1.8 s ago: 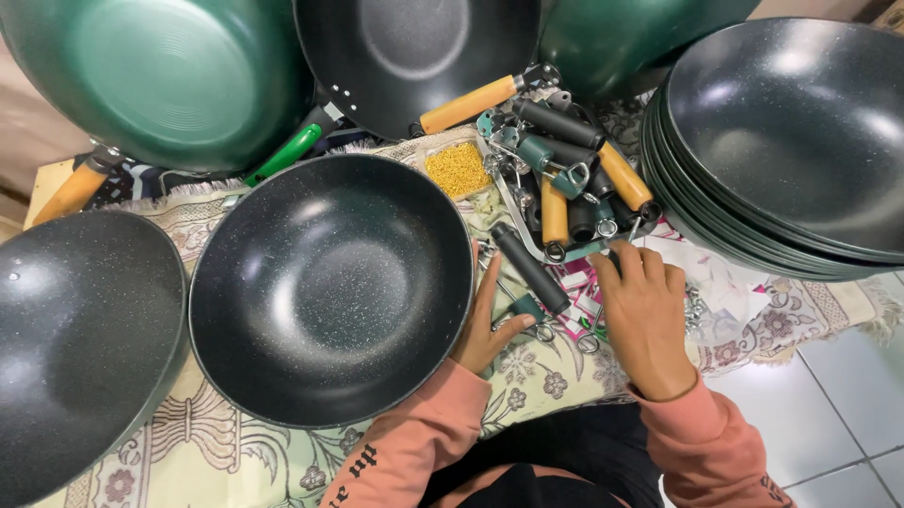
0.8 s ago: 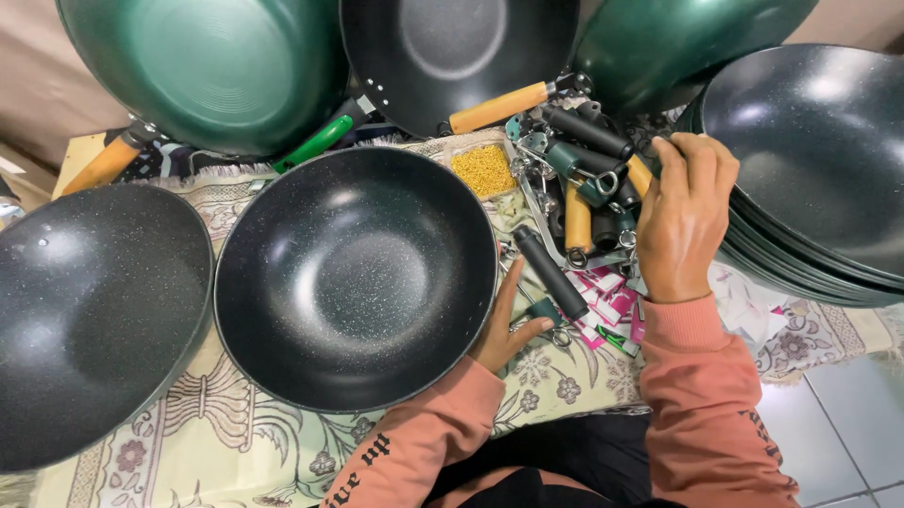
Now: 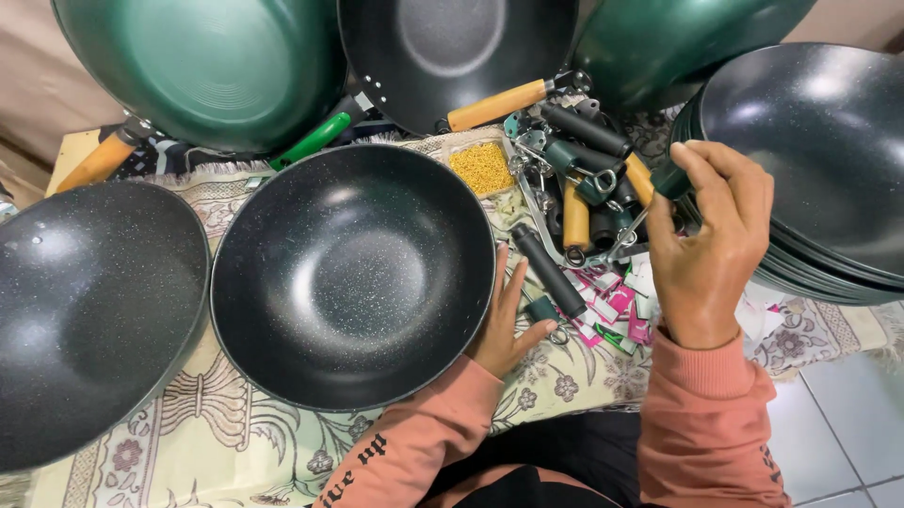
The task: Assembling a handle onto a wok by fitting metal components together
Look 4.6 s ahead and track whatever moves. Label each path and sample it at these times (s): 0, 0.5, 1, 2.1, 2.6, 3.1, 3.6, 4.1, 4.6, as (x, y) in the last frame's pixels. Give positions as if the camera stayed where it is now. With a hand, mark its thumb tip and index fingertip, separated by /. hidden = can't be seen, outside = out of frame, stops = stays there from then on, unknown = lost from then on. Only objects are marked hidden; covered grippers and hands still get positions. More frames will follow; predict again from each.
metal eye bolt with green cap: (654, 200) (608, 226) (570, 207) (552, 196) (547, 193) (540, 205) stops
left hand: (553, 323)/(524, 260) (576, 309)/(580, 277) (564, 272)/(564, 247) (558, 241)/(549, 216) (547, 237)/(543, 212) (575, 304)/(570, 259) (403, 411)/(374, 368) (387, 393)/(382, 378) (385, 396)/(383, 377)
right hand: (669, 186)/(676, 150) (627, 210)/(636, 177) (579, 256)/(568, 219) (587, 265)/(583, 262) (578, 267)/(577, 261) (566, 279)/(569, 263) (480, 326)/(471, 293) (495, 309)/(499, 296) (498, 365)/(480, 348)

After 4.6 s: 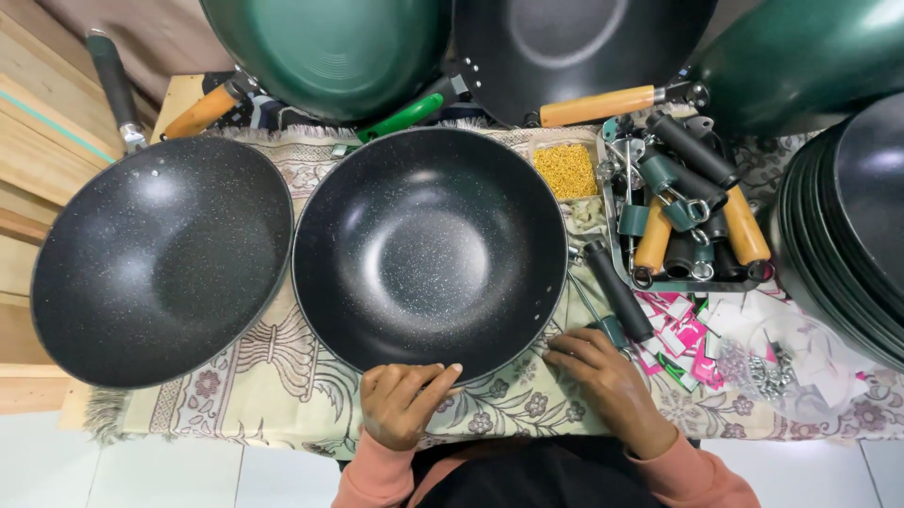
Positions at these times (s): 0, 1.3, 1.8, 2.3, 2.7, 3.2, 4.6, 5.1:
green wok with black speckled interior, no handle: (429, 257) (428, 253) (424, 252) (424, 252) (424, 252) (424, 252) (433, 248) (481, 196)
left hand: (458, 386)/(457, 367) (443, 382)/(449, 364) (561, 415)/(563, 401) (564, 367)/(565, 326) (571, 366)/(576, 317) (574, 366)/(569, 318) (380, 376)/(379, 362) (389, 351)/(369, 314)
right hand: (559, 371)/(544, 350) (622, 324)/(621, 306) (612, 319)/(615, 300) (577, 333)/(576, 330) (592, 315)/(588, 300) (576, 262)/(568, 253) (473, 346)/(468, 347) (602, 345)/(601, 309)

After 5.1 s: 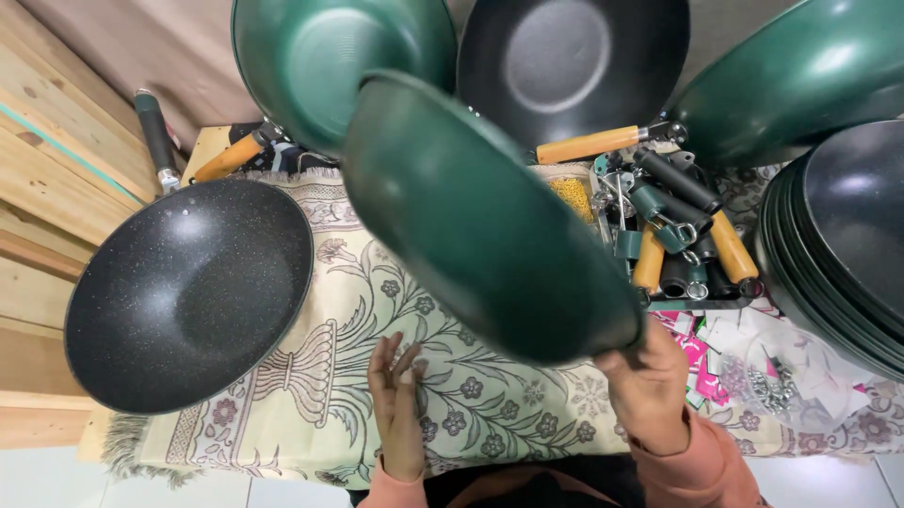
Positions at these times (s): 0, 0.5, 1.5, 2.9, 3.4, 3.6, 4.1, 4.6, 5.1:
green wok with black speckled interior, no handle: (487, 223) (479, 246) (446, 284) (439, 256) (438, 256) (440, 256) (440, 255) (435, 257) (432, 259)
metal handle bracket: (576, 275) (576, 275) (576, 275) (576, 275) (576, 269) (588, 273) (590, 324) (494, 350) (483, 353)
left hand: (403, 372)/(383, 338) (408, 381)/(410, 357) (485, 379)/(503, 356) (469, 339)/(480, 314) (467, 339)/(484, 320) (470, 336)/(487, 315) (472, 337)/(487, 316) (468, 353)/(452, 315) (465, 343)/(440, 312)
right hand: (605, 352)/(602, 321) (621, 294)/(589, 272) (554, 269)/(524, 256) (570, 283)/(562, 270) (579, 284)/(581, 263) (604, 291)/(614, 274) (627, 361)/(604, 347) (528, 376)/(503, 374) (514, 363)/(492, 366)

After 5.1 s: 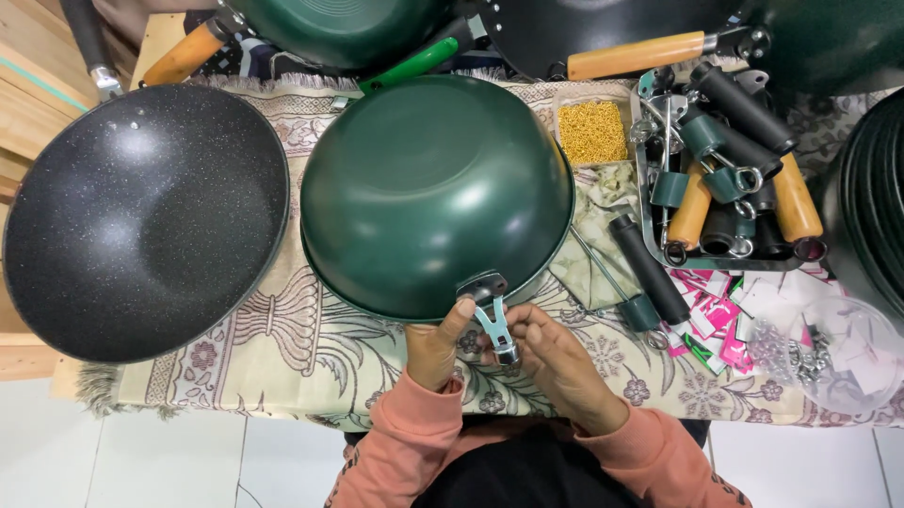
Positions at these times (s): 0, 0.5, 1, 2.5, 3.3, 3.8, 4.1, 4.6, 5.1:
metal handle bracket: (492, 316) (491, 318) (493, 319) (489, 324) (491, 321) (489, 314) (477, 317) (478, 326) (470, 322)
left hand: (471, 300)/(444, 263) (477, 291)/(462, 262) (479, 299)/(468, 273) (486, 307)/(472, 278) (465, 293)/(437, 259) (463, 289)/(434, 256) (451, 288)/(425, 261) (457, 287)/(426, 247) (457, 284)/(430, 247)
right hand: (526, 329)/(500, 328) (509, 298)/(504, 284) (502, 285)/(506, 281) (493, 292)/(497, 278) (613, 300)/(606, 278) (601, 314)/(614, 313) (589, 309)/(596, 307) (489, 281)/(493, 268) (479, 281)/(483, 270)

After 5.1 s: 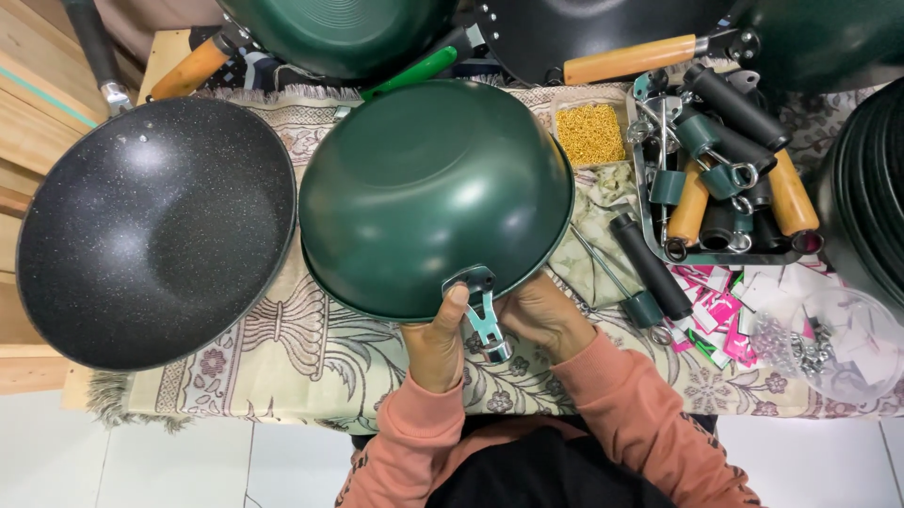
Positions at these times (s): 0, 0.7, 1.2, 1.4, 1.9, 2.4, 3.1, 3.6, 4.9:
metal handle bracket: (482, 312) (480, 313) (482, 316) (483, 319) (482, 319) (483, 322) (485, 323) (485, 325) (497, 326)
left hand: (464, 282)/(436, 246) (462, 284)/(433, 245) (464, 288)/(429, 246) (464, 290)/(431, 246) (464, 291)/(433, 250) (461, 295)/(435, 256) (463, 293)/(438, 256) (467, 295)/(433, 256) (480, 303)/(453, 266)
right hand: (484, 281)/(487, 271) (486, 287)/(490, 268) (483, 289)/(488, 264) (477, 290)/(481, 259) (476, 291)/(481, 268) (480, 293)/(488, 263) (478, 293)/(486, 257) (494, 307)/(488, 283) (569, 306)/(555, 290)

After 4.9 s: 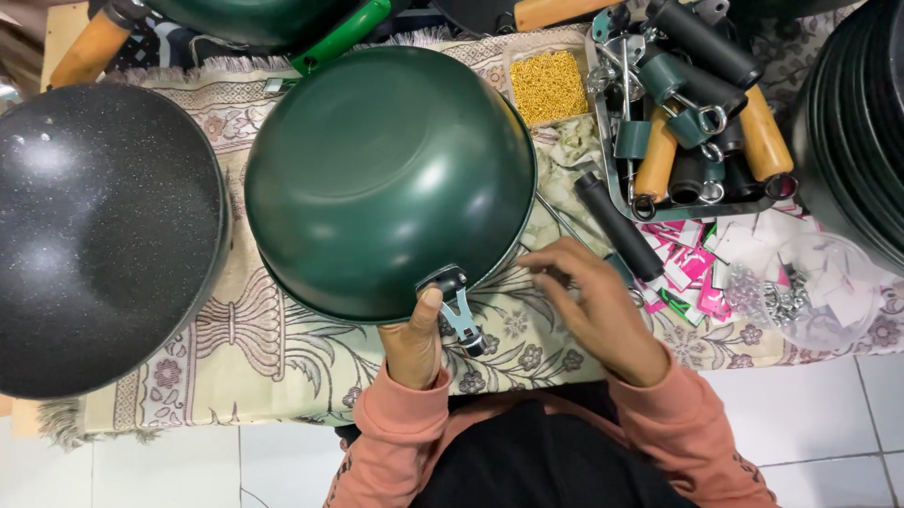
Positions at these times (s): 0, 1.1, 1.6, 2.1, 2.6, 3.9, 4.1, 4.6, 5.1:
small metal nut: hidden hidden (558, 271) (463, 284) (452, 280) stops
right hand: (533, 278)/(517, 263) (574, 270)/(576, 258) (564, 274)/(573, 270) (462, 289)/(466, 290) (456, 281)/(455, 278) (454, 302)/(454, 281) (473, 291)/(468, 272) (491, 275)/(469, 281) (467, 291)/(463, 274)

